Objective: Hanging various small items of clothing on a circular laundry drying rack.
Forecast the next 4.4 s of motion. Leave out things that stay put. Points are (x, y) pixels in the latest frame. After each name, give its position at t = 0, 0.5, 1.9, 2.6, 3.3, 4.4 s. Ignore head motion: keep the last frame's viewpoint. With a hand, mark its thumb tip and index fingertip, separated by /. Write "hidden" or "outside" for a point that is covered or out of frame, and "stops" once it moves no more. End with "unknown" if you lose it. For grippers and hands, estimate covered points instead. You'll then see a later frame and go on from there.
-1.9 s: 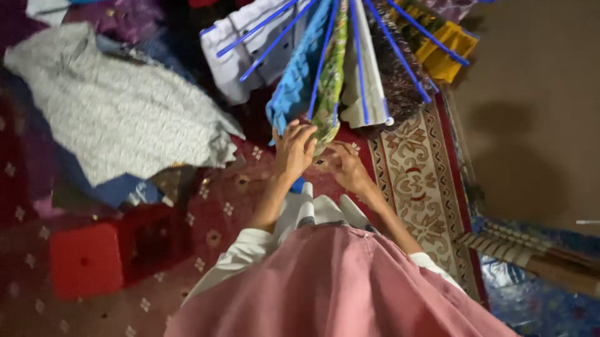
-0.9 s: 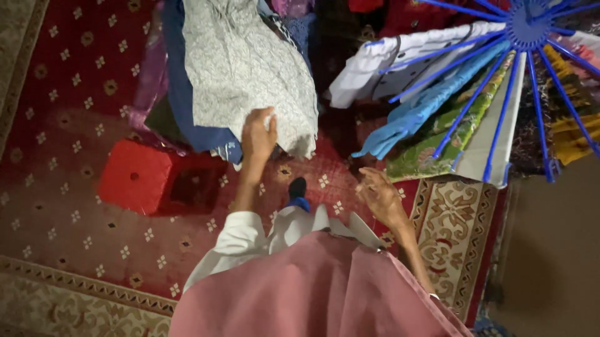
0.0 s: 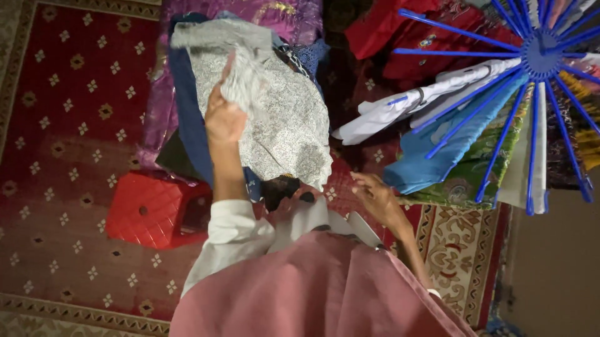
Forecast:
white speckled garment: (272, 108) (298, 149) (310, 164) (412, 201) (461, 243) (464, 224)
left hand: (240, 105)/(234, 61) (342, 266)/(370, 261) (306, 139)/(310, 139) (439, 291)/(448, 281) (409, 181)/(408, 156) (341, 191)/(342, 190)
right hand: (354, 190)/(354, 173) (349, 143)/(323, 151) (361, 199)/(359, 179) (393, 217)/(392, 207) (474, 283)/(475, 269) (441, 201)/(444, 188)

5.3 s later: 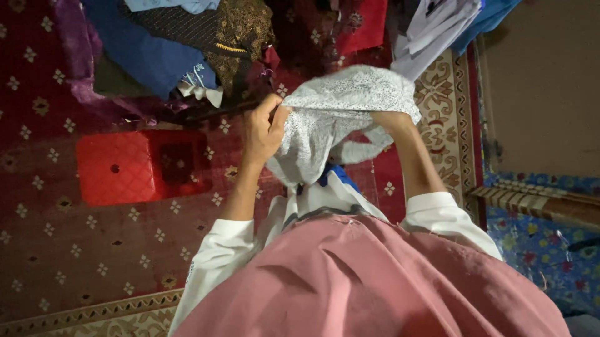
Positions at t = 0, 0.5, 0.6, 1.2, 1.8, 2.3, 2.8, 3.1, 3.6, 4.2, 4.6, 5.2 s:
white speckled garment: (333, 112) (322, 129) (331, 127) (357, 133) (360, 125) (298, 83) (219, 140) (195, 153) (244, 176) (229, 157) (321, 142) (409, 156)
left hand: (285, 103)/(283, 108) (282, 107)/(273, 118) (292, 125)/(286, 131) (311, 139)/(306, 111) (324, 141)/(333, 122) (268, 104)/(299, 89) (173, 130)/(199, 104) (146, 141)/(165, 118) (124, 150)/(136, 128) (149, 137)/(148, 136) (244, 130)/(228, 137) (400, 85)/(405, 62)
right hand: (368, 95)/(367, 85) (369, 100)/(372, 87) (374, 99)/(379, 83) (405, 148)/(399, 115) (396, 86)/(398, 62) (352, 117)/(351, 114) (292, 144)/(281, 136) (292, 138)/(287, 115) (342, 43)/(312, 35) (323, 166)/(309, 172) (433, 131)/(424, 127) (456, 159)/(449, 161)

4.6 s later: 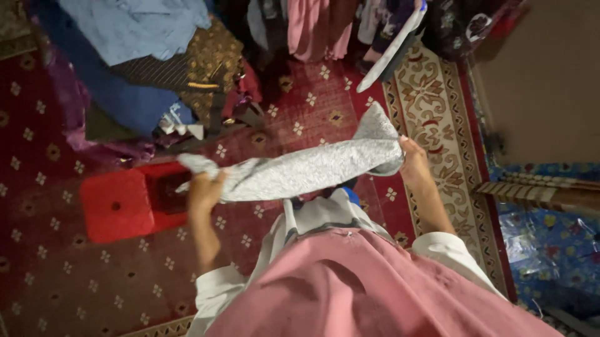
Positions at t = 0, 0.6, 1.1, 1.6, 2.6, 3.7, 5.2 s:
white speckled garment: (300, 168) (383, 166) (410, 145) (414, 146) (325, 136) (285, 58) (257, 11)
left hand: (225, 170)/(212, 180) (357, 103)/(355, 83) (455, 40)/(462, 5) (425, 52)/(429, 29) (207, 159)/(201, 148) (178, 154)/(172, 150) (183, 88)/(176, 84)
right hand: (403, 138)/(394, 136) (431, 161)/(424, 164) (450, 179)/(443, 181) (474, 177)/(462, 182) (422, 87)/(414, 93) outside outside

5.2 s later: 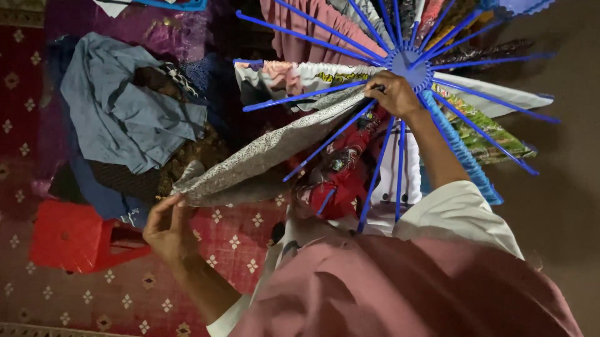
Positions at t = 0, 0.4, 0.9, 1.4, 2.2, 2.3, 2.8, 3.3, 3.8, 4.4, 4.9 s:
white speckled garment: (272, 150) (271, 156) (287, 145) (302, 135) (316, 131) (316, 129) (317, 123) (319, 124) (331, 123) (331, 145) (317, 154)
left hand: (180, 202)/(174, 198) (181, 203)/(178, 196) (243, 173)/(231, 167) (274, 175)/(276, 170) (282, 151)/(277, 150) (278, 151)/(273, 148) (293, 143)/(287, 138) (298, 152)/(290, 150) (296, 167)/(292, 165) (301, 193)/(296, 187) (295, 200)/(291, 192)
right hand: (366, 93)/(368, 89) (382, 85)/(378, 86) (341, 114)/(337, 104) (342, 113)/(341, 110) (366, 97)/(368, 96) (365, 98)/(368, 96) (342, 113)/(339, 104) (327, 122)/(325, 119) (326, 147)/(331, 142) (316, 184)/(317, 182) (318, 170)/(321, 159)

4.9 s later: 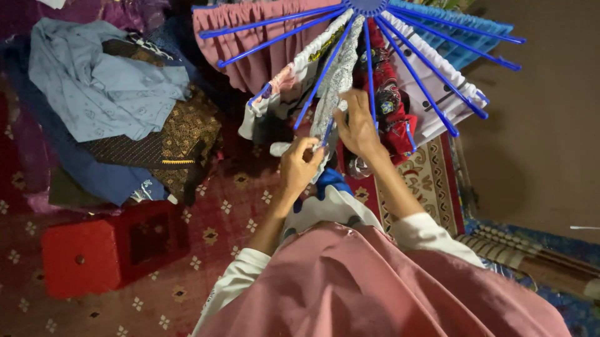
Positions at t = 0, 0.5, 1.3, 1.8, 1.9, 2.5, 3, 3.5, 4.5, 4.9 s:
white speckled garment: (333, 94) (331, 95) (337, 101) (339, 93) (338, 92) (338, 88) (345, 88) (354, 82) (361, 86) (357, 74)
left hand: (321, 149)/(316, 141) (323, 156)/(317, 149) (327, 160)/(320, 157) (329, 156)/(323, 140) (329, 150)/(323, 134) (320, 145)/(317, 131) (344, 140)/(323, 98) (327, 105)/(328, 88) (361, 87)/(354, 86) (343, 123)/(337, 103)
right hand: (338, 110)/(338, 98) (333, 116)/(340, 118) (349, 74)/(353, 69) (361, 58)/(360, 54) (361, 64)/(357, 59) (354, 74)/(356, 68) (363, 84)/(354, 68) (341, 125)/(365, 93) (340, 135)/(362, 107) (338, 148)/(352, 113)

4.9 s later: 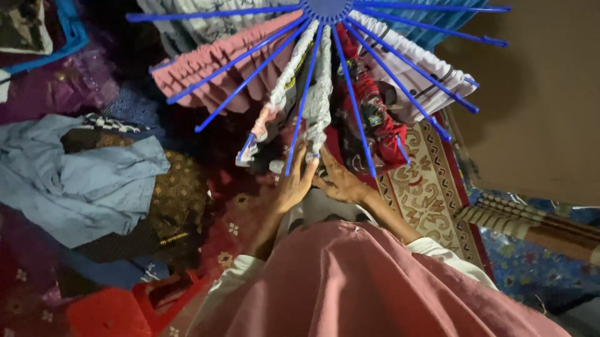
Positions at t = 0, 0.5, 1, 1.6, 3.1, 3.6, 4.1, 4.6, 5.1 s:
white speckled garment: (317, 108) (303, 108) (306, 111) (302, 119) (304, 97) (298, 96) (297, 94) (301, 102) (302, 100)
left hand: (315, 163)/(305, 142) (302, 168)/(289, 161) (295, 162)/(289, 157) (298, 169)/(288, 160) (292, 157)/(286, 149) (289, 155)/(281, 148) (291, 157)/(282, 149) (284, 161)/(275, 146) (290, 154)/(280, 143)
right hand: (319, 184)/(324, 145) (302, 199)/(303, 175) (305, 194)/(302, 173) (310, 120)/(300, 99) (322, 71)/(313, 69) (312, 89)/(304, 82) (306, 95)/(299, 90) (301, 150)/(297, 123) (305, 182)/(302, 162)

